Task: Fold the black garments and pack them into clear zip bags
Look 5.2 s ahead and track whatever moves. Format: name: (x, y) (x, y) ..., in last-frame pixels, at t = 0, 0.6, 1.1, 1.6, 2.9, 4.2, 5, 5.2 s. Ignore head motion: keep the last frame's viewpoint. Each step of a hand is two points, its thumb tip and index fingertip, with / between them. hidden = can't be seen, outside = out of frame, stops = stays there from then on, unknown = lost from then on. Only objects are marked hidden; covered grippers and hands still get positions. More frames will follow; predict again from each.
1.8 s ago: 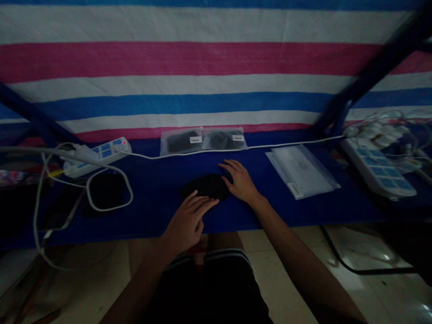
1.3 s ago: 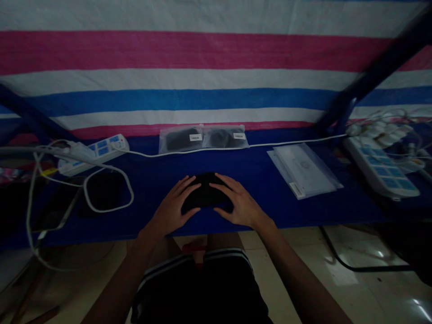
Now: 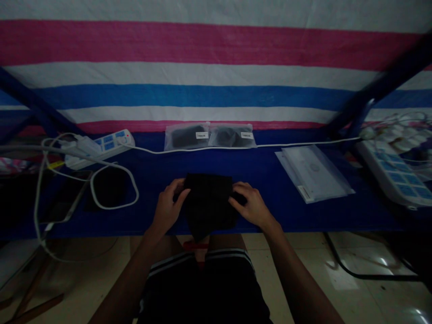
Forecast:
black garment: (210, 202) (215, 198) (212, 191) (214, 189) (207, 204) (223, 198) (210, 197) (207, 192)
left hand: (189, 189)/(188, 183) (198, 198)/(206, 182) (194, 197)/(201, 189) (199, 203)/(205, 190) (183, 190)/(185, 190) (205, 207)/(212, 192) (180, 196)/(182, 192) (175, 182)/(181, 179)
right hand: (227, 195)/(228, 198) (229, 191)/(227, 175) (227, 191)/(225, 185) (226, 200)/(225, 178) (230, 192)/(226, 193) (246, 181)/(247, 172) (242, 182)/(243, 169) (236, 183)/(239, 167)

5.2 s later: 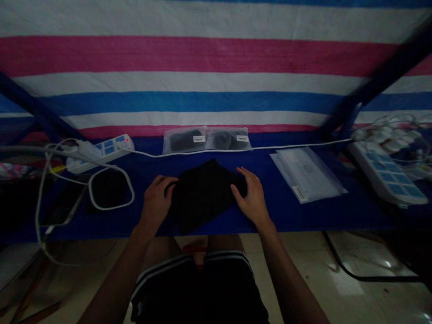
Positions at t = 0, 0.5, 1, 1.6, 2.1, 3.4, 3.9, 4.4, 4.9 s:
black garment: (205, 193) (208, 192) (208, 205) (207, 201) (208, 202) (210, 187) (210, 191) stops
left hand: (173, 184)/(179, 181) (195, 206)/(203, 208) (191, 218)/(199, 219) (199, 195)/(201, 181) (193, 180)/(191, 167) (204, 216)/(212, 197) (193, 224)/(197, 222) (187, 228)/(186, 237) (189, 205)/(191, 216)
right hand: (232, 184)/(236, 169) (238, 186)/(235, 171) (236, 192)/(232, 169) (226, 210)/(220, 209) (226, 226)/(224, 217) (223, 201)/(224, 180) (231, 229)/(230, 219) (238, 231)/(238, 232) (230, 207)/(229, 187)

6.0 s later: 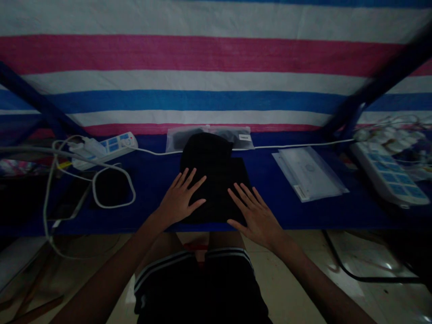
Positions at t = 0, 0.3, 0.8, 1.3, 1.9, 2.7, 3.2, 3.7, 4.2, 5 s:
black garment: (213, 180) (211, 185) (211, 184) (210, 184) (210, 183) (209, 186) (210, 186) stops
left hand: (205, 199)/(207, 178) (204, 204)/(206, 183) (207, 191)/(204, 171) (199, 191)/(194, 172) (197, 190)/(194, 172) (196, 191)/(195, 174) (195, 191)/(194, 174) (196, 191)/(194, 174) (195, 192)/(195, 174) (192, 207)/(193, 185)
right hand: (227, 219)/(228, 191) (223, 209)/(228, 187) (222, 193)/(232, 170) (228, 188)/(236, 171) (231, 186)/(236, 171) (234, 187)/(235, 173) (234, 187)/(235, 173) (235, 187)/(235, 174) (236, 186)/(237, 173) (230, 204)/(234, 181)

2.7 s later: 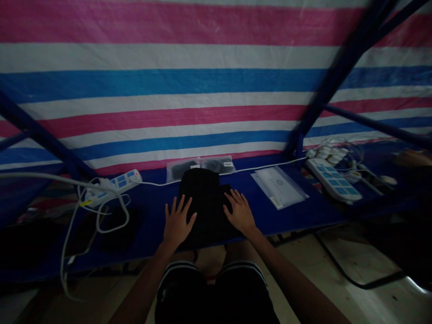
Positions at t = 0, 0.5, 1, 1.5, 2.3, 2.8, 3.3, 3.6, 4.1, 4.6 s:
left hand: (194, 213)/(192, 198) (194, 213)/(191, 198) (194, 213)/(192, 199) (194, 214)/(193, 198) (193, 228)/(191, 207) (183, 230)/(190, 219) (181, 252)/(193, 234) (179, 252)/(192, 237) (178, 243)/(184, 240) (181, 228)/(184, 228)
right hand: (225, 205)/(225, 194) (225, 205)/(225, 193) (226, 205)/(225, 194) (226, 204)/(226, 193) (224, 221)/(224, 200) (230, 236)/(222, 222) (228, 251)/(219, 223) (233, 245)/(219, 224) (234, 240)/(223, 232) (235, 225)/(227, 222)

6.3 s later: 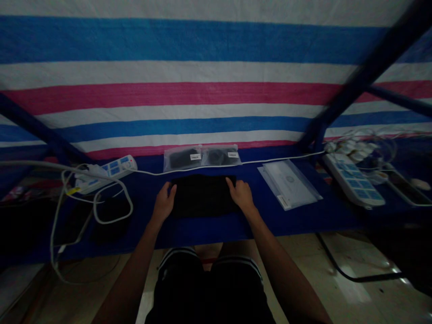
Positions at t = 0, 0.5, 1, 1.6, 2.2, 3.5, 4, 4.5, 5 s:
left hand: (176, 185)/(175, 188) (176, 186)/(175, 189) (178, 186)/(177, 189) (181, 194)/(172, 182) (177, 194)/(181, 191) (174, 192)/(179, 187) (171, 192)/(176, 188) (204, 196)/(202, 181) (206, 200)/(204, 182)
right hand: (226, 178)/(230, 189) (230, 181)/(231, 187) (230, 180)/(233, 184) (231, 180)/(234, 180) (233, 179)/(235, 180) (234, 180)/(234, 180) (237, 179)/(236, 178) (237, 179)/(236, 179) (215, 185)/(210, 177)

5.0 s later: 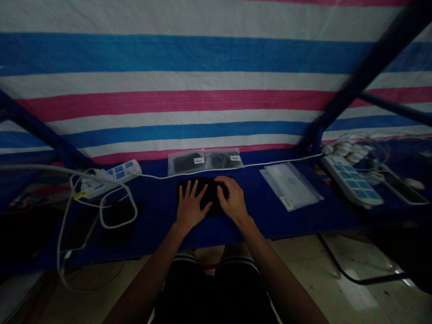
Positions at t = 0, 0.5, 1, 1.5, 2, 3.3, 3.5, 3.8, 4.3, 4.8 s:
black garment: (209, 196) (209, 196) (209, 196) (209, 196) (209, 200) (208, 211) (211, 215) (211, 219) stops
left hand: (211, 203)/(208, 186) (210, 203)/(206, 185) (202, 200)/(198, 185) (200, 200)/(197, 185) (199, 203)/(198, 186) (207, 253)/(209, 219) (196, 252)/(211, 223) (192, 250)/(210, 228) (191, 237)/(200, 230) (189, 228)/(194, 221)
right hand: (220, 187)/(215, 181) (211, 198)/(213, 182) (216, 198)/(222, 181) (217, 198)/(223, 182) (217, 204)/(225, 186) (228, 223)/(225, 211) (227, 231)/(221, 211) (226, 239)/(219, 216) (226, 254)/(218, 222) (229, 245)/(220, 225)

